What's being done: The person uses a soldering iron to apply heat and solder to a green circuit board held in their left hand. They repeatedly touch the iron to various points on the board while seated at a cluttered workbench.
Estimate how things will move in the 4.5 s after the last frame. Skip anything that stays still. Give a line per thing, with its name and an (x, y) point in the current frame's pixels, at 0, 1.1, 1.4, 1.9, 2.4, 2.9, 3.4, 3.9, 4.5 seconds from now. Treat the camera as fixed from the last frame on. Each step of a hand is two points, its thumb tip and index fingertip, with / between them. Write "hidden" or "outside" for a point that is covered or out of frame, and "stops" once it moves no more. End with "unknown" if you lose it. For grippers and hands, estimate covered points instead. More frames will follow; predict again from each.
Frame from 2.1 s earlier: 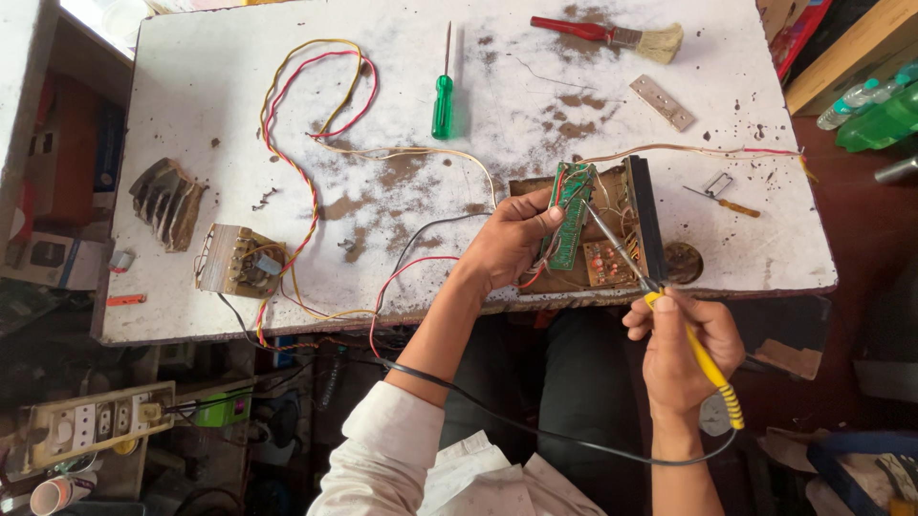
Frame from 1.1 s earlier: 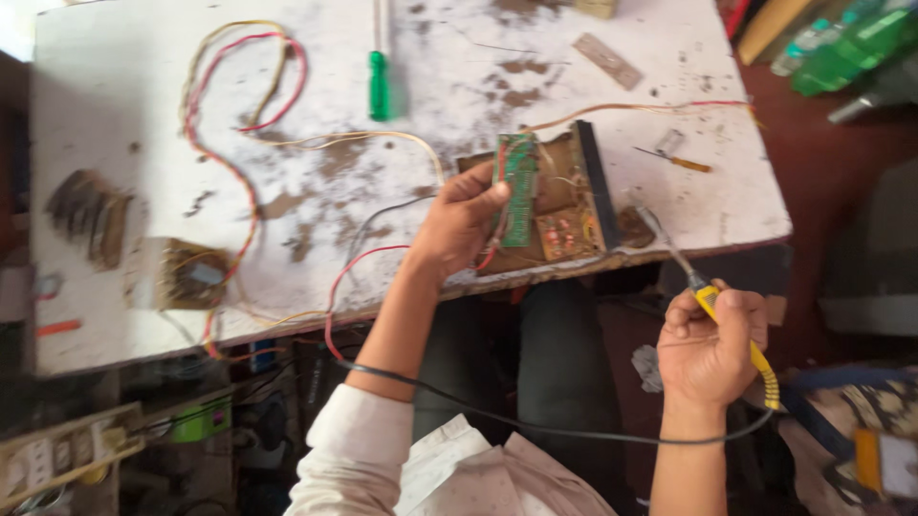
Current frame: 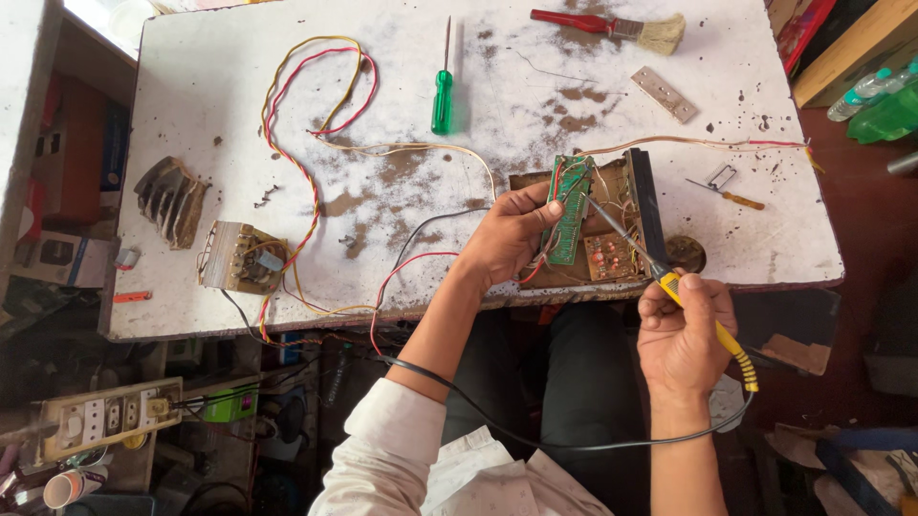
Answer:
yellow-handled soldering iron: (673, 287) (758, 331) (680, 296) (673, 290) (674, 290) (670, 292) (718, 318) (699, 305) (674, 289)
right hand: (691, 280)/(685, 285) (785, 334)/(762, 340) (700, 291)/(697, 297) (692, 282)/(691, 290) (694, 283)/(690, 292) (687, 286)/(684, 295) (748, 320)/(733, 325) (724, 308)/(724, 311) (694, 283)/(691, 291)

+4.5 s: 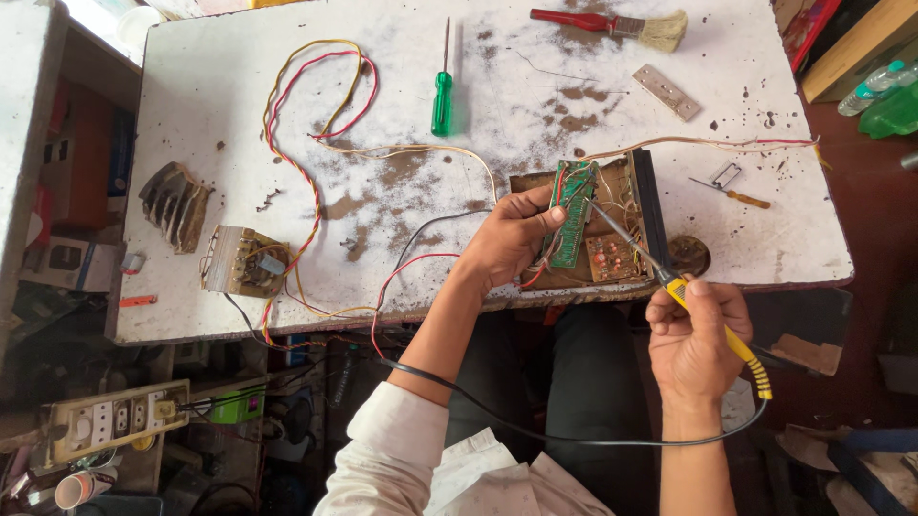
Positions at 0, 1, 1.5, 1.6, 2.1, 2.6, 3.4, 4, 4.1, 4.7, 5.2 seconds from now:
yellow-handled soldering iron: (678, 291) (765, 333) (676, 293) (675, 293) (676, 296) (675, 297) (671, 298) (669, 300) (669, 301) (669, 303) (763, 332)
right hand: (698, 286)/(696, 294) (788, 325)/(770, 336) (697, 287)/(693, 295) (696, 287)/(692, 295) (696, 291)/(691, 298) (696, 293)/(698, 303) (689, 292)/(688, 302) (688, 295)/(686, 306) (689, 296)/(687, 306) (690, 296)/(688, 306) (790, 330)/(771, 335)

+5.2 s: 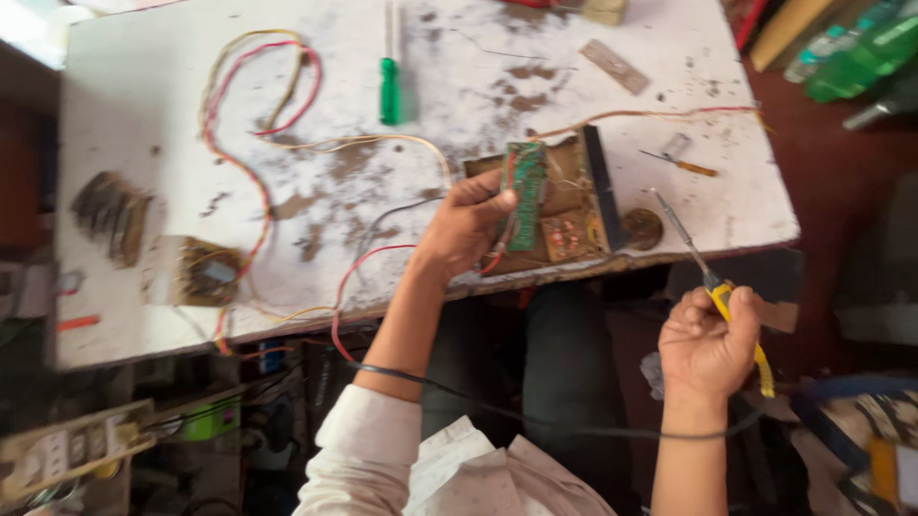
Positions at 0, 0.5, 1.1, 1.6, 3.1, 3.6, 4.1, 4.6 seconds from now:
yellow-handled soldering iron: (721, 297) (731, 296) (628, 271) (631, 271) (625, 278) (625, 277) (626, 279) (618, 283)
right hand: (745, 292)/(729, 299) (753, 288)/(741, 293) (647, 264)/(646, 272) (652, 264)/(650, 272) (643, 270)/(643, 278) (646, 271)/(646, 280) (645, 273)/(645, 281) (636, 277)/(634, 285)

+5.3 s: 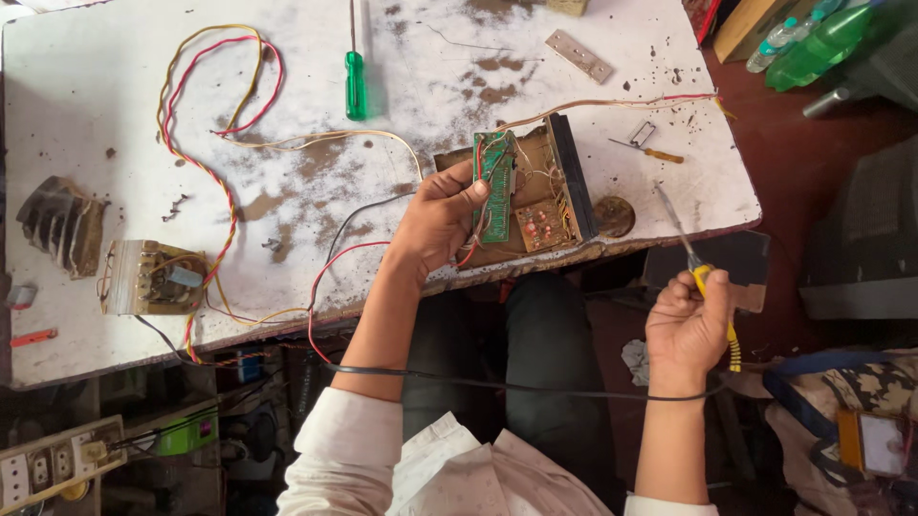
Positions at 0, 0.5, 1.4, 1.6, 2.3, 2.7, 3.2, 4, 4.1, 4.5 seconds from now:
yellow-handled soldering iron: (703, 278) (615, 282) (598, 272) (599, 272) (629, 285) (659, 286) (592, 274) (584, 282) (579, 283) (695, 284)
right hand: (723, 275)/(711, 276) (634, 278)/(637, 285) (615, 264)/(618, 274) (617, 264)/(619, 274) (649, 284)/(648, 290) (680, 285)/(674, 290) (610, 268)/(610, 276) (597, 276)/(598, 279) (596, 280)/(596, 281) (721, 279)/(699, 292)

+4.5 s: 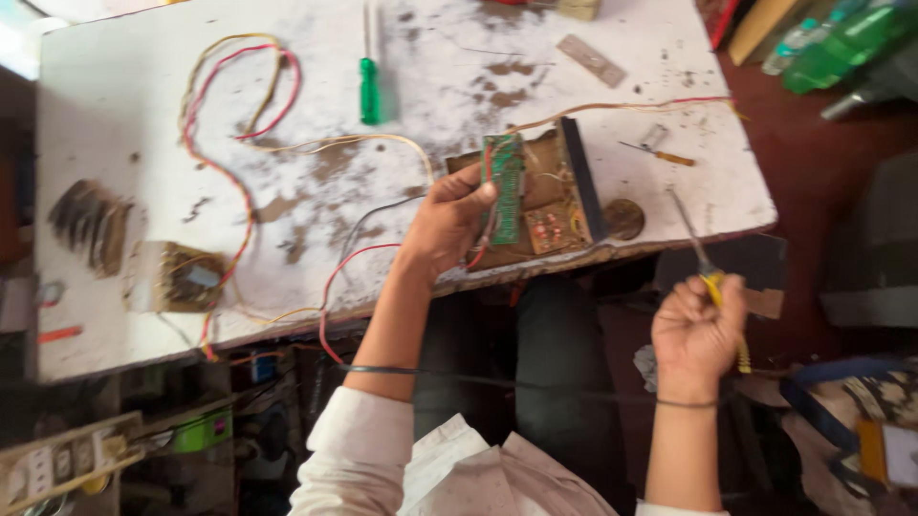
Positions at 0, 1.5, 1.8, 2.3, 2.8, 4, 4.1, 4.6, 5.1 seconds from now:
yellow-handled soldering iron: (714, 285) (597, 281) (658, 288) (638, 277) (610, 269) (608, 274) (607, 272) (608, 271) (624, 286)
right hand: (741, 280)/(718, 294) (611, 278)/(612, 281) (683, 283)/(671, 291) (656, 276)/(658, 281) (630, 261)/(628, 270) (627, 270)/(624, 276) (627, 268)/(625, 274) (628, 265)/(625, 274) (639, 279)/(641, 289)

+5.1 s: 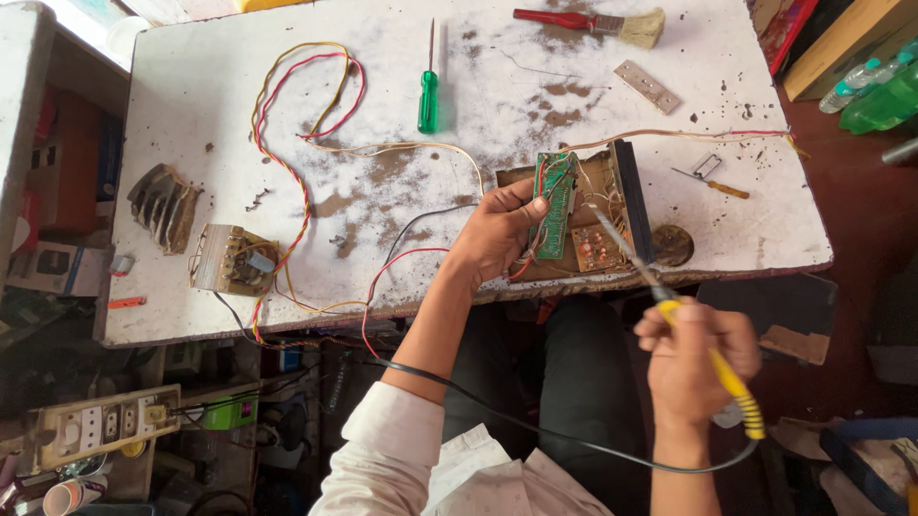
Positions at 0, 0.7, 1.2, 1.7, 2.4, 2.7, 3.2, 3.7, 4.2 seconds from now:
yellow-handled soldering iron: (670, 311) (754, 314) (657, 296) (661, 294) (648, 305) (747, 307) (660, 295) (657, 293) (648, 296)
right hand: (686, 305)/(687, 316) (777, 311)/(772, 317) (678, 291)/(676, 299) (681, 288)/(683, 299) (663, 308)/(666, 309) (778, 304)/(752, 315) (679, 290)/(679, 298) (676, 287)/(676, 296) (666, 288)/(663, 299)

